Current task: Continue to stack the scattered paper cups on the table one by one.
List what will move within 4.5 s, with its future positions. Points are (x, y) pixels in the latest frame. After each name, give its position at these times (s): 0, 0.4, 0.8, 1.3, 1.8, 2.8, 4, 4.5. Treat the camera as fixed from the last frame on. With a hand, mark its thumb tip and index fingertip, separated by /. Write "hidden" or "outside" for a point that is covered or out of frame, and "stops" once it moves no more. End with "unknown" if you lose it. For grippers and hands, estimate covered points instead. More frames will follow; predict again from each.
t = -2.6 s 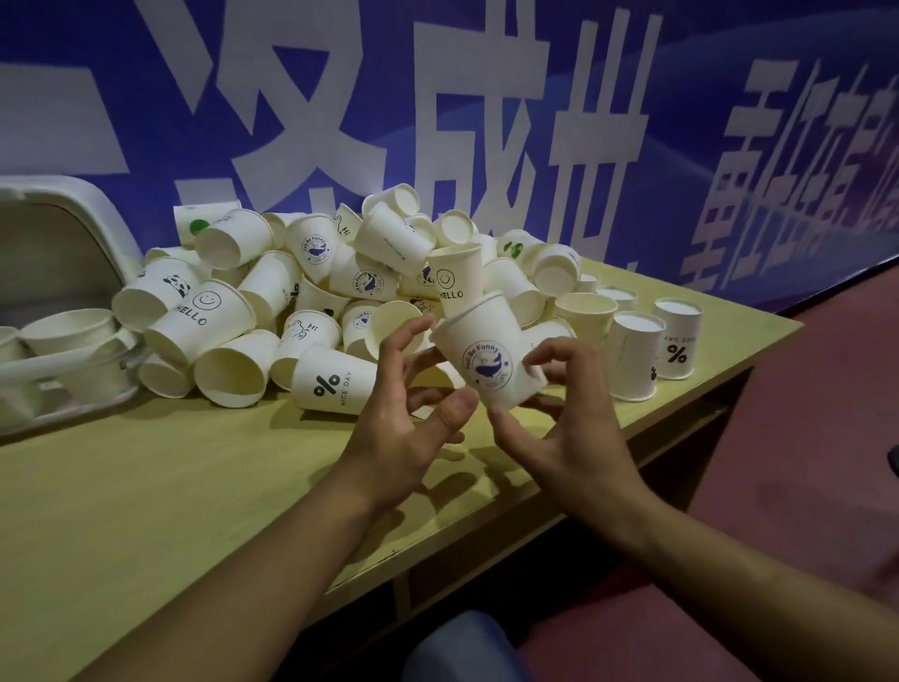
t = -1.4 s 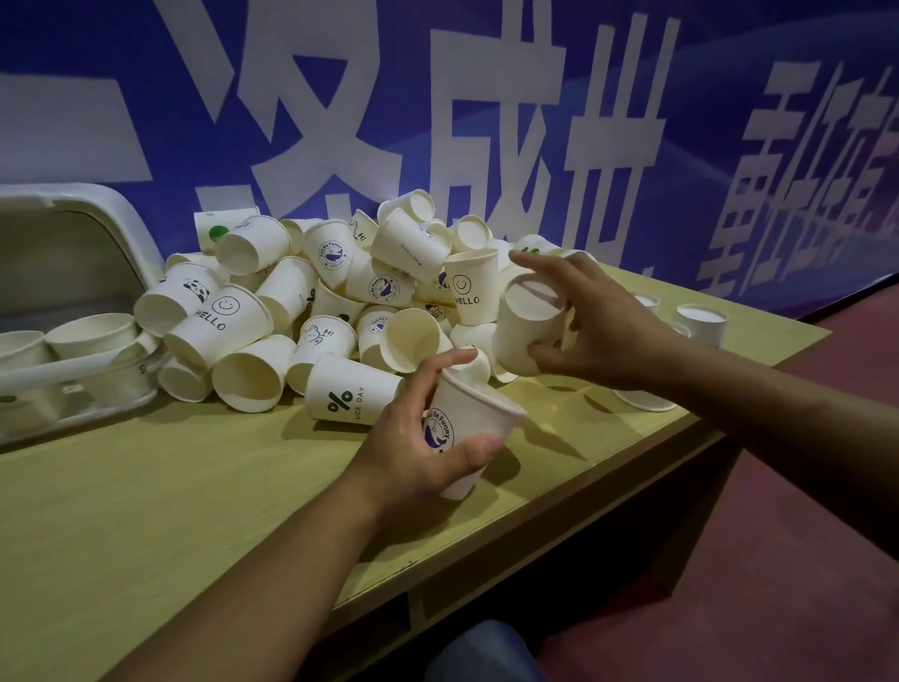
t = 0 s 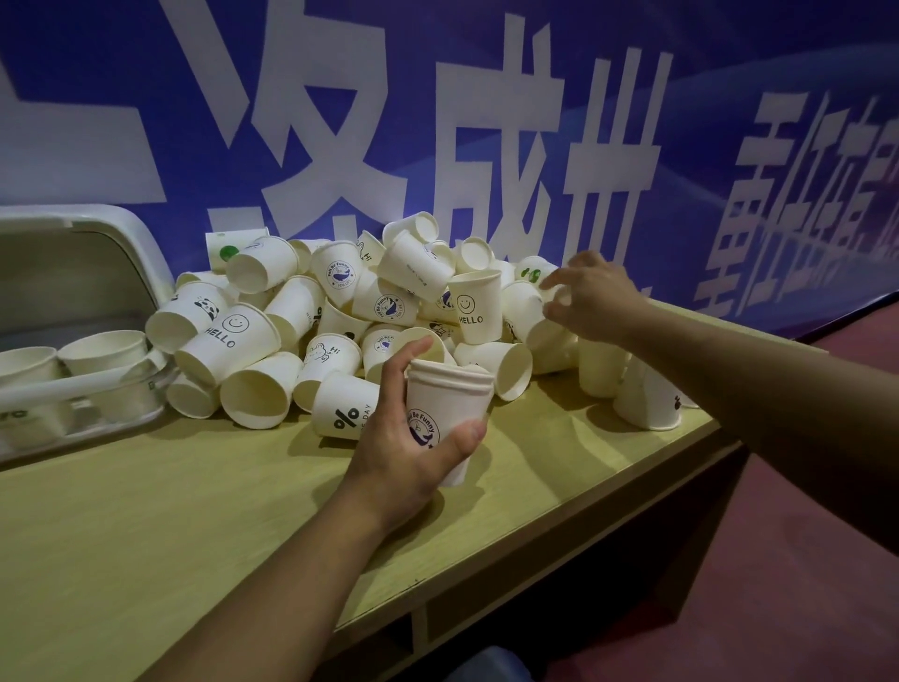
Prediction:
whale-logo paper cup forming the stack base: (444, 425) (450, 427) (456, 433) (435, 418) (461, 435) (470, 447) (463, 436) (470, 439)
paper cup with blue logo: (560, 293) (558, 253) (462, 318) hidden hidden hidden hidden hidden
paper cup with girl drawing: (649, 395) (649, 395) (649, 395) (649, 395) (656, 387) (496, 329) hidden hidden
cream paper cup: (603, 366) (603, 366) (603, 366) (603, 366) (603, 366) (603, 366) (601, 352) (500, 340)
left hand: (482, 428)/(434, 336) (490, 438)/(449, 341) (504, 436)/(427, 322) (477, 417)/(407, 315) (502, 441)/(451, 333) (507, 453)/(466, 338) (499, 450)/(450, 342) (511, 454)/(455, 330)
right hand: (540, 308)/(542, 279) (565, 266)/(578, 241) (497, 334)/(509, 326) (495, 382)/(469, 336) (639, 375)/(662, 354) (511, 354)/(540, 293) (589, 350)/(632, 307) (511, 341)/(533, 284)

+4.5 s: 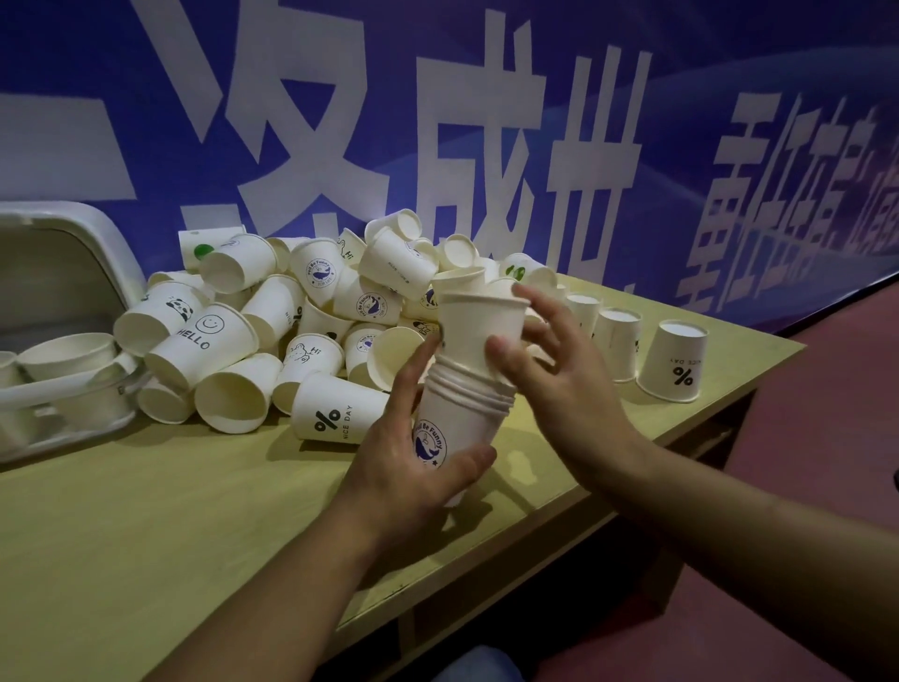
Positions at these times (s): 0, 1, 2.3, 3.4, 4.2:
whale-logo paper cup forming the stack base: (454, 439) (322, 451) (338, 467) (295, 438) (317, 458)
paper cup with round whale logo: hidden (430, 419) (353, 339) hidden hidden
HELLO smiley paper cup: (398, 354) (398, 354) hidden (406, 385) (334, 321)
left hand: (495, 453)/(437, 327) (359, 441)/(307, 341) (383, 457)/(289, 322) (335, 421)/(263, 323) (362, 442)/(275, 316)
right hand: (493, 337)/(516, 279) (439, 420)/(401, 377) (364, 349)/(376, 276) (410, 416)/(364, 356) (326, 337)/(362, 284)

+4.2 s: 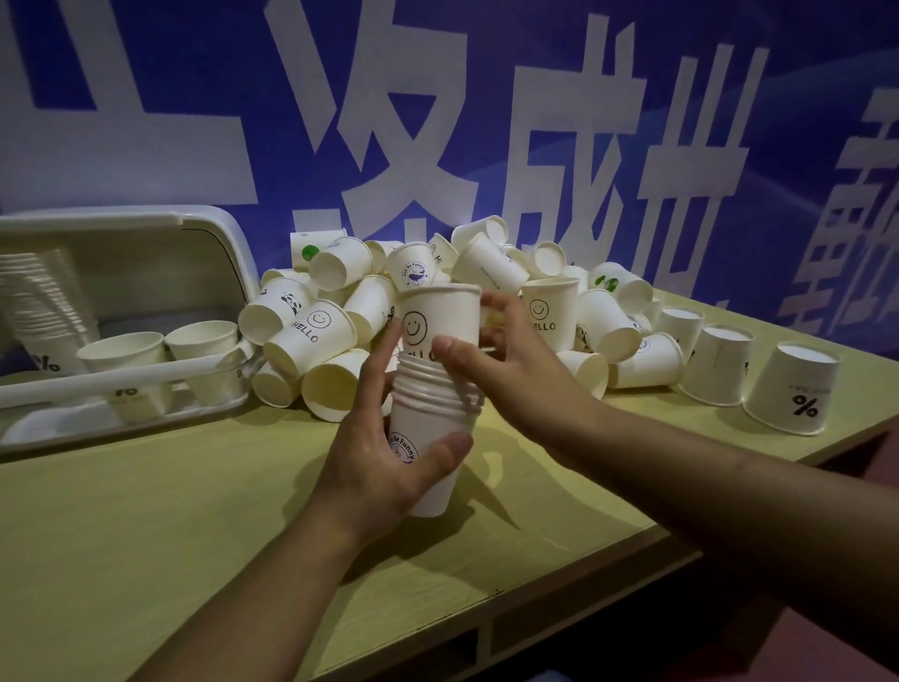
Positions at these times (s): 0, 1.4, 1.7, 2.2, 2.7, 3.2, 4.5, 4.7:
whale-logo paper cup forming the stack base: (428, 453) (411, 445) (426, 457) (416, 444) (419, 452) stops
paper cup with percent sign: hidden (481, 332) (474, 302) hidden hidden hidden hidden hidden
HELLO smiley paper cup: (551, 311) (551, 311) (551, 311) (551, 311) (542, 301) (496, 298) hidden hidden
left hand: (471, 442)/(396, 314) (446, 430)/(395, 321) (465, 448)/(414, 321) (462, 435)/(391, 317) (462, 441)/(397, 318) (469, 440)/(405, 317) (474, 449)/(402, 317) (468, 449)/(398, 317)
right hand: (437, 337)/(468, 287) (485, 329)/(502, 256) (476, 305)/(510, 232) (514, 320)/(522, 276) (525, 311)/(560, 259) (496, 299)/(536, 239) (572, 391)/(622, 333) (573, 379)/(621, 333)

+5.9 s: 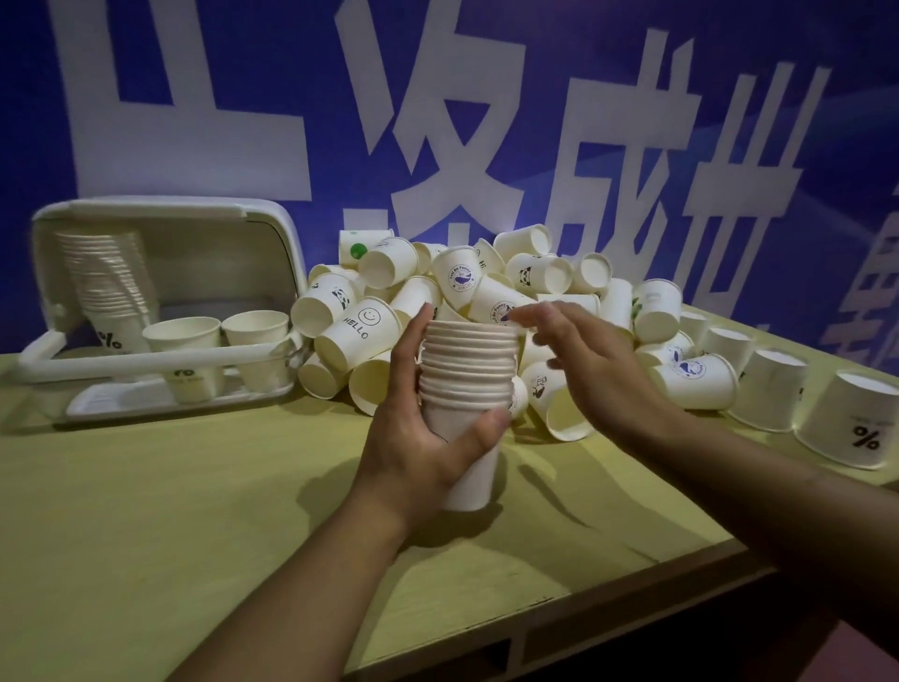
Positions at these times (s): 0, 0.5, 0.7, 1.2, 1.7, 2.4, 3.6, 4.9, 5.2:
whale-logo paper cup forming the stack base: (465, 439) (464, 442) (467, 443) (478, 455) (493, 469) (402, 405) (457, 440) (737, 432) (702, 433)
paper cup with girl drawing: (558, 401) (556, 393) (584, 385) (603, 352) (523, 305) hidden hidden hidden hidden
paper cup with blue whale logo: (517, 398) (517, 398) (517, 398) hidden hidden (482, 407) (459, 328) hidden hidden
paper cup with percent sign: (853, 419) (853, 419) (853, 419) (853, 419) (853, 419) (853, 419) (853, 419) (895, 419) (897, 416)
left hand: (511, 421)/(431, 301) (511, 423)/(434, 305) (514, 427)/(437, 305) (525, 444)/(461, 317) (538, 466)/(482, 325) (454, 375)/(353, 295) (503, 422)/(406, 300) (785, 449)/(756, 301) (757, 433)/(682, 308)
right hand: (541, 299)/(507, 309) (547, 391)/(558, 354) (573, 401)/(580, 322) (607, 329)/(629, 299) (529, 325)/(546, 269) (499, 410)/(482, 344) (467, 368)/(480, 298) (856, 410)/(877, 361) (863, 401)/outside

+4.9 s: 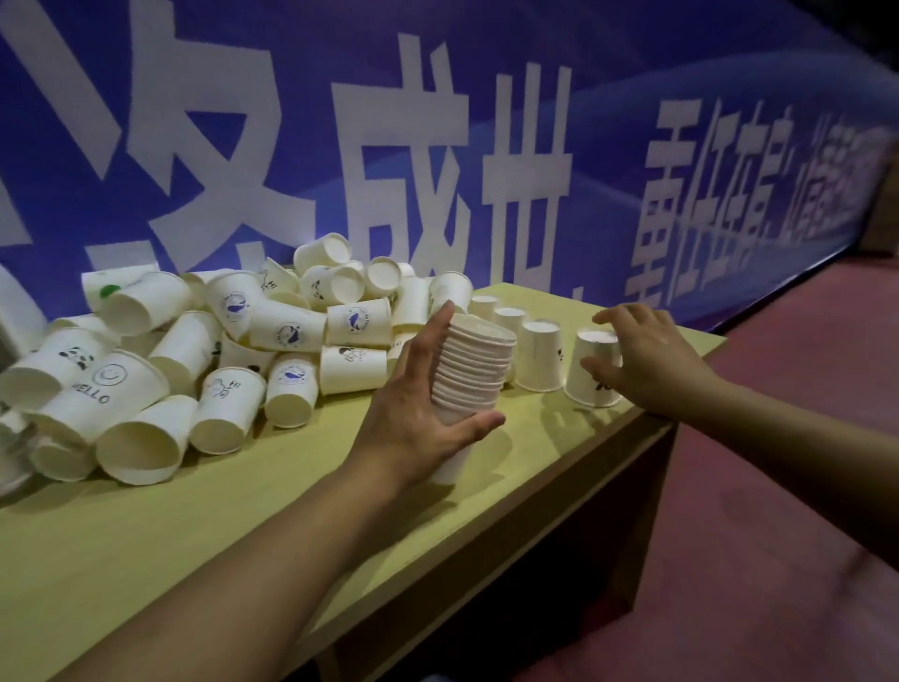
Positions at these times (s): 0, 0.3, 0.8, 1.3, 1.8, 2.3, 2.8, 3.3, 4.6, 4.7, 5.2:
whale-logo paper cup forming the stack base: (461, 415) (433, 424) (432, 455) (418, 440) (417, 436) (435, 444) (423, 443) (401, 423) (399, 437) (400, 438) (419, 448)
paper cup with percent sign: (594, 367) (594, 364) (391, 293) (357, 332) hidden hidden hidden hidden hidden hidden hidden
paper cup with panda print: (538, 354) (538, 354) (538, 354) (535, 355) (533, 356) (498, 280) (393, 283) hidden hidden hidden hidden
paper cup with blue whale logo: (488, 362) (488, 362) (488, 362) (488, 362) (488, 362) (488, 362) (488, 362) (488, 362) (481, 344) (483, 365) (440, 269)
left hand: (507, 418)/(449, 295) (478, 411)/(399, 310) (476, 424)/(404, 319) (450, 398)/(353, 318) (449, 398)/(363, 314) (469, 416)/(399, 314) (464, 412)/(386, 310) (432, 386)/(326, 307) (431, 396)/(355, 316) (432, 396)/(356, 315) (452, 416)/(392, 317)
right hand: (582, 362)/(594, 318) (587, 353)/(607, 339) (443, 300)/(450, 287) (428, 316)/(406, 297) (524, 357)/(532, 323) (511, 277)/(537, 233) (429, 290)/(442, 232) (448, 314)/(429, 285) (469, 361)/(475, 294) (473, 382)/(473, 323) (449, 284)/(464, 262)

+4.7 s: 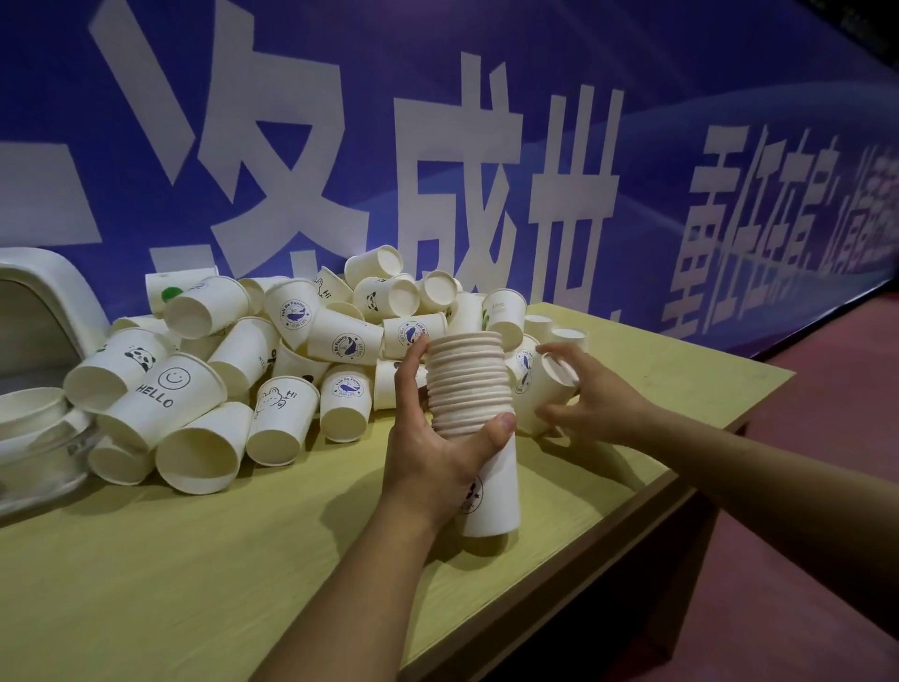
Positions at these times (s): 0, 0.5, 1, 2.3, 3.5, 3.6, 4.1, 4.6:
whale-logo paper cup forming the stack base: (479, 464) (504, 477) (496, 474) (504, 484) (484, 463) (483, 462) (497, 469) (495, 473)
paper cup with blue whale logo: (541, 387) (511, 283) (470, 301) hidden hidden hidden hidden hidden
HELLO smiley paper cup: hidden (566, 366) hidden (481, 306) hidden hidden hidden hidden
paper cup with blue logo and small text: hidden hidden hidden hidden (585, 389) (591, 392) (621, 300) (498, 277)
left hand: (515, 421)/(434, 330) (545, 444)/(473, 334) (540, 436)/(461, 333) (543, 443)/(471, 332) (518, 420)/(425, 322) (519, 419)/(424, 322) (535, 437)/(458, 327) (535, 436)/(455, 324)
right hand: (534, 405)/(535, 343) (527, 301)/(542, 279) (489, 314)/(488, 272) (522, 302)/(518, 314) (569, 384)/(589, 349) (575, 388)/(593, 357) (606, 313)/(653, 263) (490, 292)/(528, 237)

